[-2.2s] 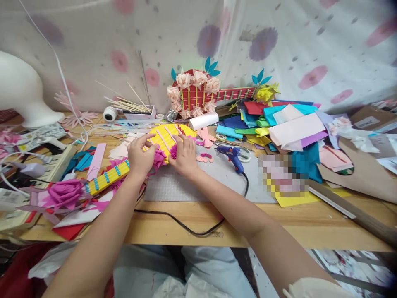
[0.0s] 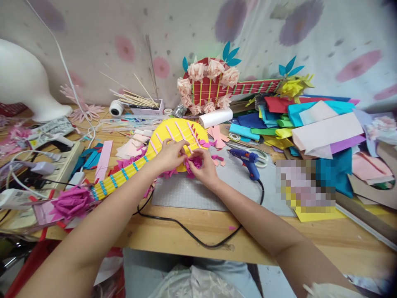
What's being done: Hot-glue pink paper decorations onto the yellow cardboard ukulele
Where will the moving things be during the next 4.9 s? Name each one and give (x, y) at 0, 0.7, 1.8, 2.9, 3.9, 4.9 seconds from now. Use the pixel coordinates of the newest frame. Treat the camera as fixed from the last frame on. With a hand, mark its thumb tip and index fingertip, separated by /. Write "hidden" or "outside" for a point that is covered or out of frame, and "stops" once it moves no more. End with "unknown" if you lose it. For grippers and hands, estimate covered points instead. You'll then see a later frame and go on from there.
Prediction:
left hand: (185, 156)/(190, 147) (188, 146)/(187, 149) (197, 145)/(200, 137) (214, 176)/(213, 164) (214, 174)/(213, 165) (209, 171)/(208, 171)
right hand: (189, 161)/(192, 152) (190, 161)/(193, 152) (214, 162)/(211, 158) (216, 173)/(218, 161) (218, 169)/(222, 161) (245, 164)/(249, 160)

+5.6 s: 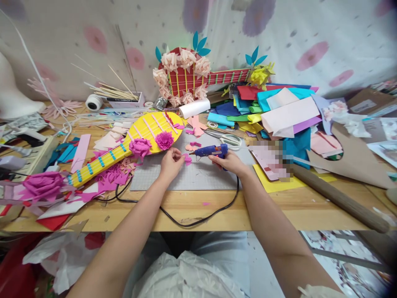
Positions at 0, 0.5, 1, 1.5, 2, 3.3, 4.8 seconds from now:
blue hot glue gun: (213, 151) (211, 153) (211, 152) (222, 142) (219, 141) stops
small pink paper petal: (187, 156) (187, 157) (187, 156) (187, 157) (187, 157) (190, 150) (175, 136)
left hand: (184, 157)/(180, 154) (185, 157)/(180, 155) (186, 157)/(181, 155) (187, 158)/(182, 154) (188, 158)/(188, 155) (188, 158)/(187, 148) (165, 135)/(162, 121)
right hand: (208, 156)/(214, 163) (206, 158)/(215, 165) (206, 158)/(214, 163) (215, 144)/(216, 151) (213, 145)/(220, 146) (193, 157)/(195, 151) (174, 136)/(182, 133)

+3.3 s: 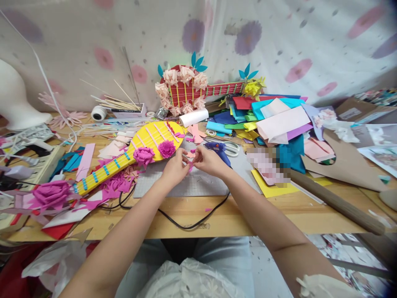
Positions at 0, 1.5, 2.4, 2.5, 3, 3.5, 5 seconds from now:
small pink paper petal: (191, 157) (176, 144) (176, 145) (175, 145) (173, 147) (172, 147) hidden
left hand: (189, 165)/(188, 155) (168, 144)/(165, 131) (166, 144)/(165, 133) (166, 144)/(165, 133) (166, 144)/(165, 134) (166, 143)/(165, 134) (187, 167)/(185, 165)
right hand: (194, 164)/(196, 158) (176, 144)/(183, 141) (173, 145)/(181, 143) (172, 145)/(180, 143) (173, 145)/(181, 143) (174, 149)/(175, 143) (199, 162)/(198, 164)

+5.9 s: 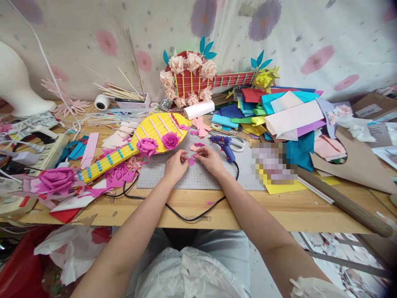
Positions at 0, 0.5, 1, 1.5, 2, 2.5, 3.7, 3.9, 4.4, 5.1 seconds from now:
blue hot glue gun: (224, 143) (224, 143) (224, 144) (223, 144) (212, 153) (211, 153) (224, 142) stops
small pink paper petal: (194, 155) (191, 155) (187, 155) (187, 155) (187, 154) (188, 156) (191, 153) (190, 151) (181, 152) (188, 135)
left hand: (187, 161)/(188, 154) (189, 158)/(191, 156) (188, 157)/(188, 153) (187, 155)/(185, 153) (187, 154)/(184, 153) (188, 154)/(185, 153) (189, 156)/(191, 155) (189, 153)/(191, 153) (177, 141)/(174, 141) (180, 141)/(171, 135)
right hand: (194, 156)/(196, 153) (190, 158)/(192, 155) (227, 146)/(231, 147) (218, 148)/(217, 154) (206, 158)/(209, 160) (206, 159)/(209, 160) (217, 144)/(221, 148) (217, 145)/(224, 146) (195, 149)/(199, 150) (188, 137)/(191, 137)

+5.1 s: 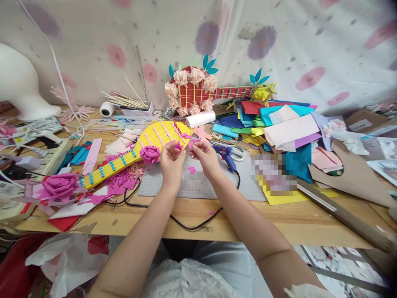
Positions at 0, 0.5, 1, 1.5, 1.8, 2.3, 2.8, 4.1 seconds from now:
small pink paper petal: (191, 144) (191, 150) (182, 149) (180, 148) stops
left hand: (184, 149)/(175, 144) (178, 146)/(176, 132) (177, 147)/(174, 136) stops
right hand: (191, 146)/(193, 146) (191, 151)/(193, 146) (184, 150)/(185, 145) (181, 149)/(183, 145) (183, 147)/(183, 144) (182, 152)/(179, 144) (181, 153)/(180, 144) (182, 152)/(185, 145)

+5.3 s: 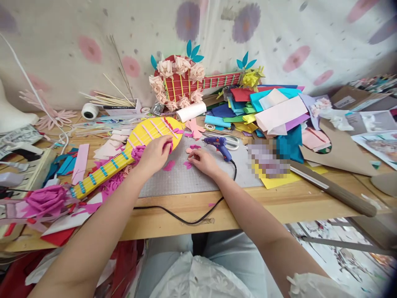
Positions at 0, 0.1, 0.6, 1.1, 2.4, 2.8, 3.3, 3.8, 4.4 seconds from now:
blue hot glue gun: (218, 144) (218, 144) (218, 144) (218, 144) hidden (219, 142) (208, 154) stops
left hand: (170, 144)/(174, 139) (175, 147)/(179, 142) (185, 164)/(186, 153) (188, 162)/(183, 153) (186, 159)/(182, 157) stops

